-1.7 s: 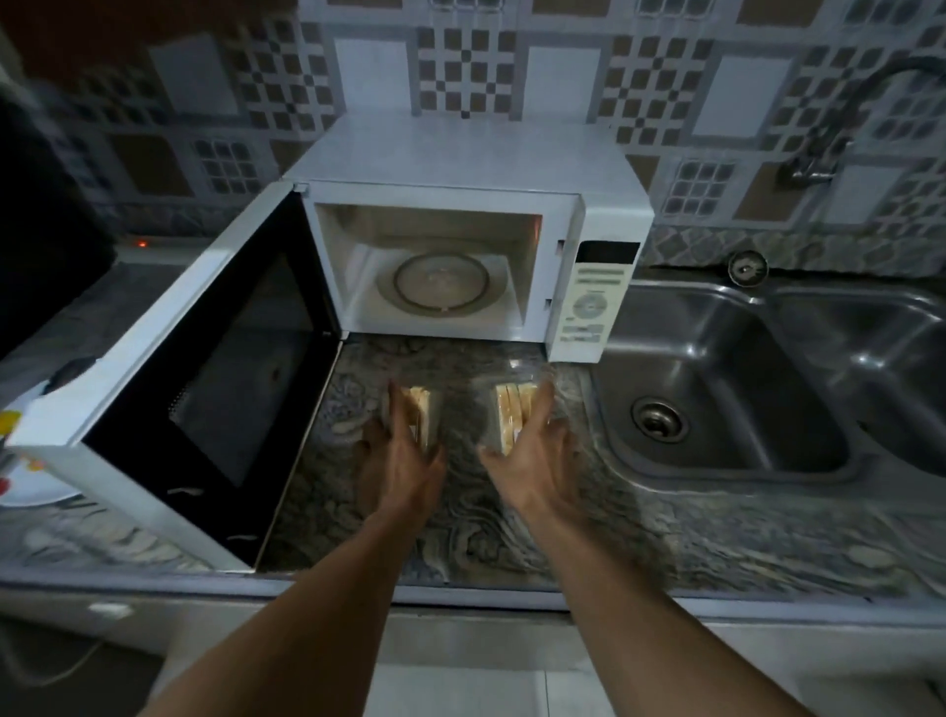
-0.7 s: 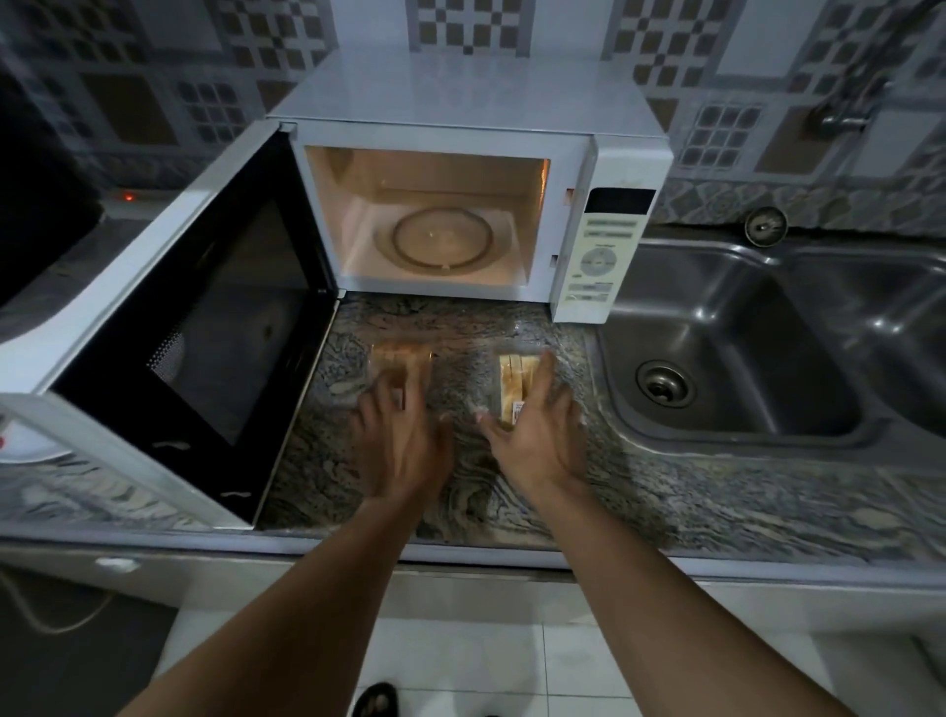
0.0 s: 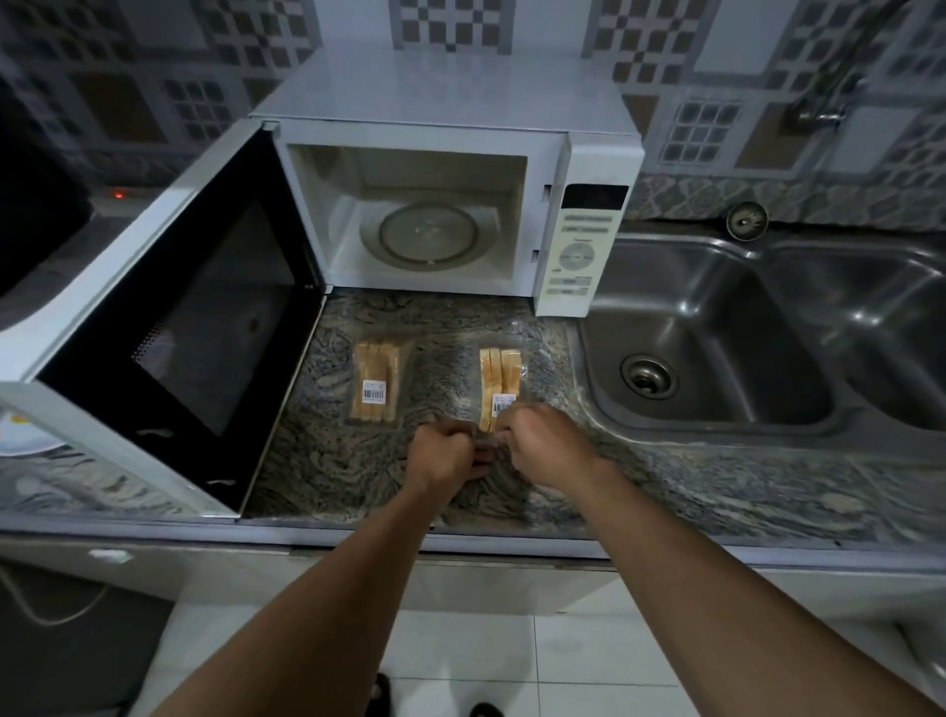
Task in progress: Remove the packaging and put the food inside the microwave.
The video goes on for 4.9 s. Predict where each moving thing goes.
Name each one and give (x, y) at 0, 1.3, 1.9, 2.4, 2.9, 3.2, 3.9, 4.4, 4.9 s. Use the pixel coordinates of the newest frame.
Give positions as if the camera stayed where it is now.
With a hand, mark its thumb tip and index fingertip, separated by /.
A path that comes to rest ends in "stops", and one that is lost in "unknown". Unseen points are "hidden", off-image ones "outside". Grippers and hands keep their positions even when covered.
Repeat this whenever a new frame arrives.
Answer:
triangular sandwich: (500, 381) (500, 381) (497, 363) (511, 356) (571, 350) (567, 303) (487, 244) (460, 216) (450, 216)
clear plastic sandwich container: (500, 389) (502, 366) (501, 341) (498, 349) (496, 372) (508, 376) stops
left hand: (468, 444)/(482, 431) (483, 334)/(483, 324) (478, 296)/(482, 289) (472, 303)/(478, 292) (459, 366)/(480, 336) (477, 375)/(474, 358) (445, 348)/(456, 343) (452, 345)/(449, 317) (450, 336)/(447, 316)
right hand: (509, 436)/(501, 448) (535, 350)/(551, 316) (479, 372)/(510, 372) (488, 367)/(523, 358) (558, 355)/(585, 353) (556, 310)/(582, 302) (471, 252)/(498, 248) (442, 221)/(468, 213) (432, 217)/(460, 206)

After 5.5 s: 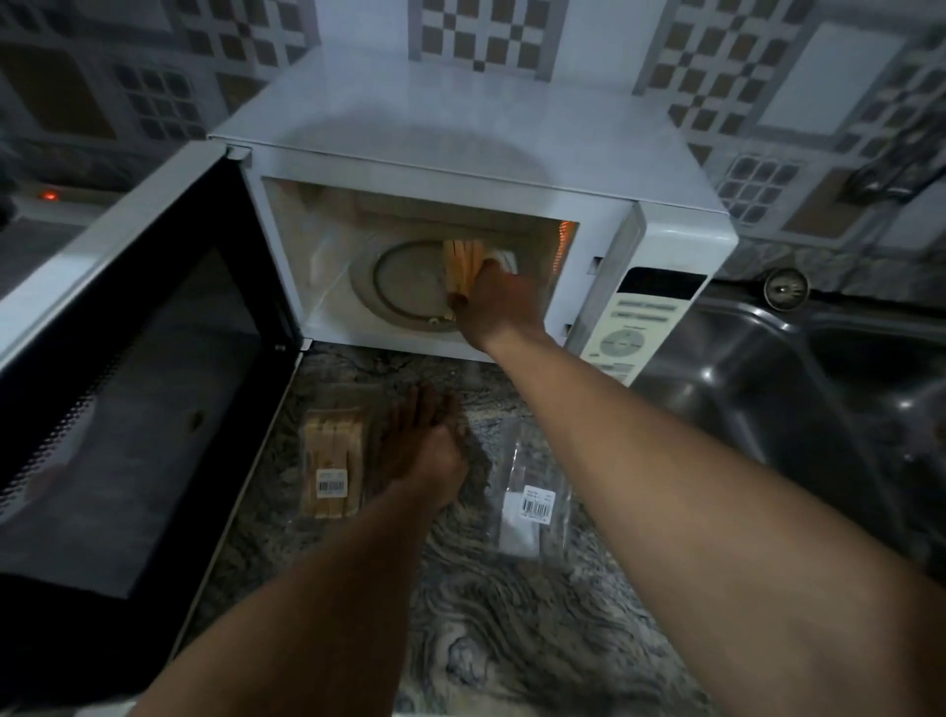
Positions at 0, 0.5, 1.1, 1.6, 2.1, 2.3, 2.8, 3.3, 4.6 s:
triangular sandwich: (333, 464) (333, 464) (350, 446) (385, 446) (384, 446) (388, 440) stops
clear plastic sandwich container: (334, 466) (334, 466) (353, 453) (385, 449) (383, 450) (388, 443) (394, 441) (394, 441) (381, 406)
left hand: (458, 427)/(454, 386) (424, 469)/(441, 423) (338, 469)/(326, 425) (362, 472)/(356, 440) (339, 495)/(357, 463) (342, 507)/(354, 469) (350, 514)/(346, 477) (352, 512)/(349, 472) (351, 378)/(365, 362)
right hand: (450, 289)/(479, 277) (466, 377)/(470, 357) (383, 486)/(374, 464) (417, 514)/(411, 453) (394, 521)/(392, 502) (391, 520)/(391, 500) (405, 508)/(393, 487) (407, 504)/(391, 486) (416, 452)/(421, 442)

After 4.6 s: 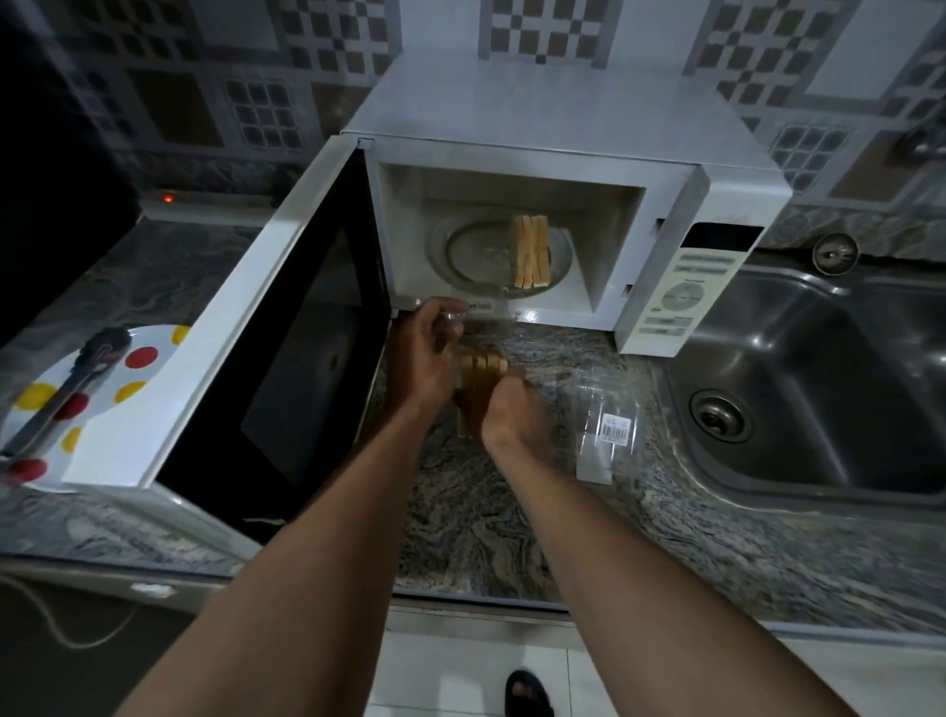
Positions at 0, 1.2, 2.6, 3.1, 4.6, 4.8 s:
triangular sandwich: (480, 384) (540, 363) (476, 229) (483, 236) stops
clear plastic sandwich container: (476, 352) (473, 376) (493, 403) (493, 403) (488, 392) (486, 397)
left hand: (454, 327)/(466, 313) (437, 373)/(467, 342) (446, 368)/(448, 352) (446, 368)/(448, 352) (462, 381)/(476, 394) (463, 411)/(467, 399)
right hand: (507, 390)/(508, 384) (527, 357)/(560, 367) (465, 229)/(473, 222) (475, 233)/(472, 229) (490, 374)/(505, 350) (488, 407)/(515, 345)

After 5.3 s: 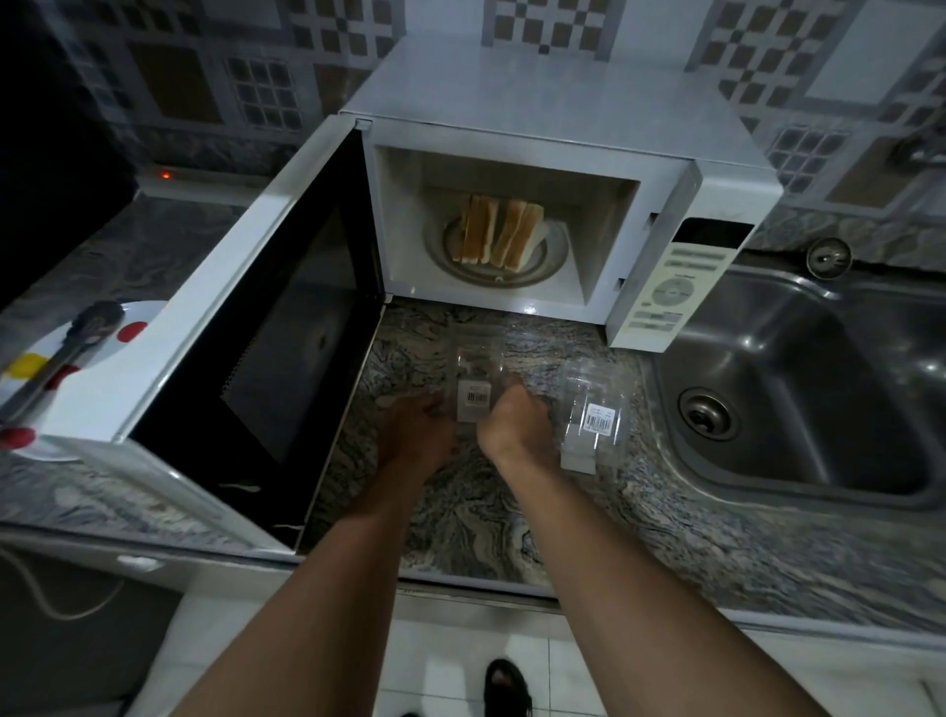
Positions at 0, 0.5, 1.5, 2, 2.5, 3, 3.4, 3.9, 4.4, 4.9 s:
clear plastic sandwich container: (593, 418) (593, 418) (600, 411) (594, 418) (597, 416) (593, 405) (595, 402) (658, 343) (702, 85) (619, 52)
clear plastic sandwich container: (476, 381) (473, 385) (478, 388) (478, 388) (478, 388) (478, 385) (480, 391) (502, 321) (493, 64) (495, 41)
left hand: (449, 417)/(449, 400) (441, 425)/(453, 419) (572, 433)/(567, 422) (568, 454)/(567, 460) (560, 442)/(556, 450) (519, 414)/(440, 350) (503, 421)/(436, 363) (539, 376)/(435, 275) (539, 139)/outside (528, 85)/outside
right hand: (502, 410)/(498, 383) (489, 412)/(495, 393) (604, 430)/(640, 375) (597, 460)/(601, 436) (606, 457)/(619, 445) (554, 438)/(641, 372) (559, 443)/(644, 367) (605, 393)/(749, 292) (651, 137)/(818, 5) (591, 75)/outside

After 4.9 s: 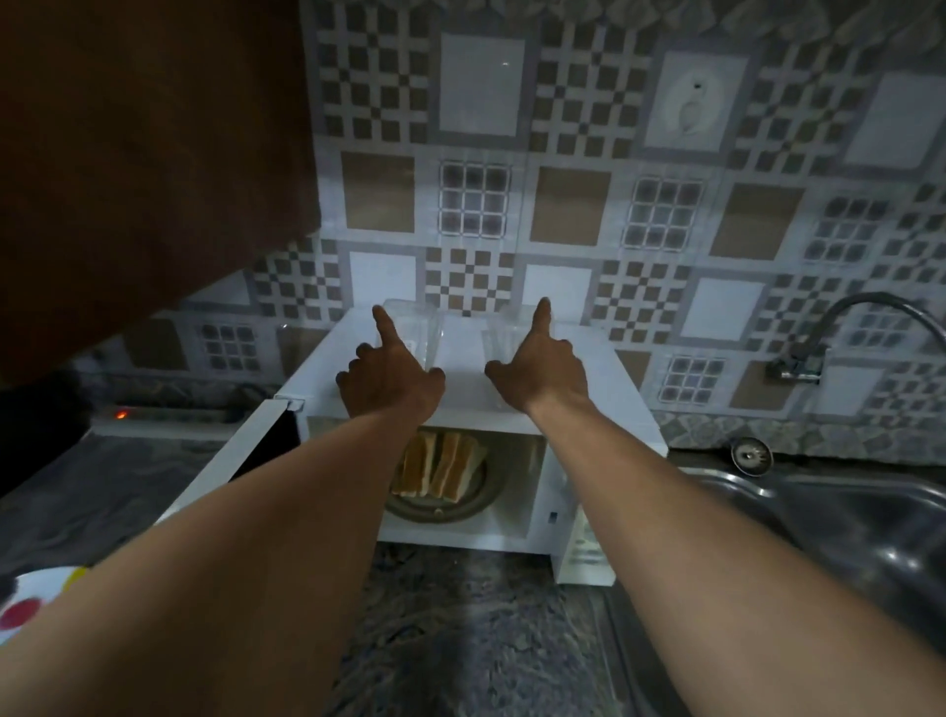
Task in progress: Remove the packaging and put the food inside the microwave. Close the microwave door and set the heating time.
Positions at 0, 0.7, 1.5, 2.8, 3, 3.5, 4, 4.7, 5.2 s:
microwave door with dark window: (244, 458) (244, 458) (302, 546) (420, 502) (418, 494) (418, 485) (420, 487) (421, 487) (411, 483)
left hand: (439, 367)/(373, 306) (451, 352)/(377, 297) (131, 577)/(153, 581) (435, 498)/(430, 434) (453, 474)/(441, 416) (464, 425)/(446, 386) (466, 423)/(444, 400) (466, 416)/(445, 400) (486, 466)/(458, 406)
right hand: (488, 361)/(552, 297) (481, 344)/(542, 292) (268, 579)/(348, 505) (537, 519)/(521, 442) (547, 487)/(529, 420) (535, 435)/(539, 399) (531, 433)/(540, 432) (539, 425)/(539, 413) (559, 482)/(564, 415)

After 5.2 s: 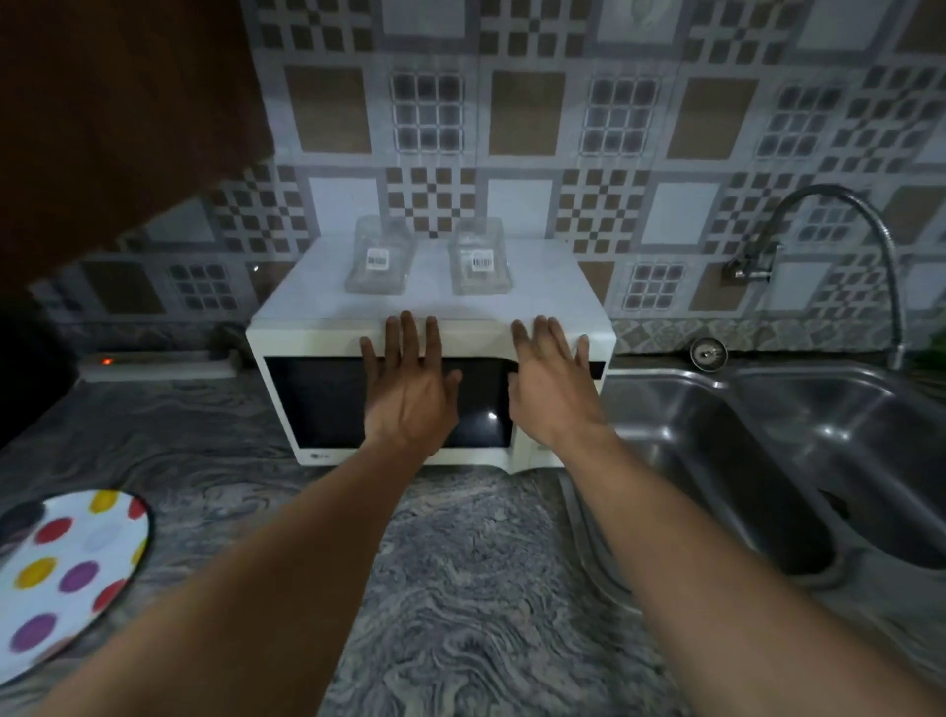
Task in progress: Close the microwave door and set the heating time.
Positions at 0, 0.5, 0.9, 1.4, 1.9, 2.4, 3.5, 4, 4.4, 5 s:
left hand: (455, 368)/(425, 317) (507, 514)/(482, 471) (518, 525)/(497, 489) (520, 524)/(498, 486) (520, 525)/(498, 487) (510, 524)/(496, 486) (500, 530)/(487, 488) stops
right hand: (521, 378)/(524, 318) (574, 463)/(600, 414) (568, 440)/(584, 436) (569, 437)/(583, 437) (573, 419)/(587, 429) (574, 433)/(589, 439) (537, 538)/(548, 499) stops

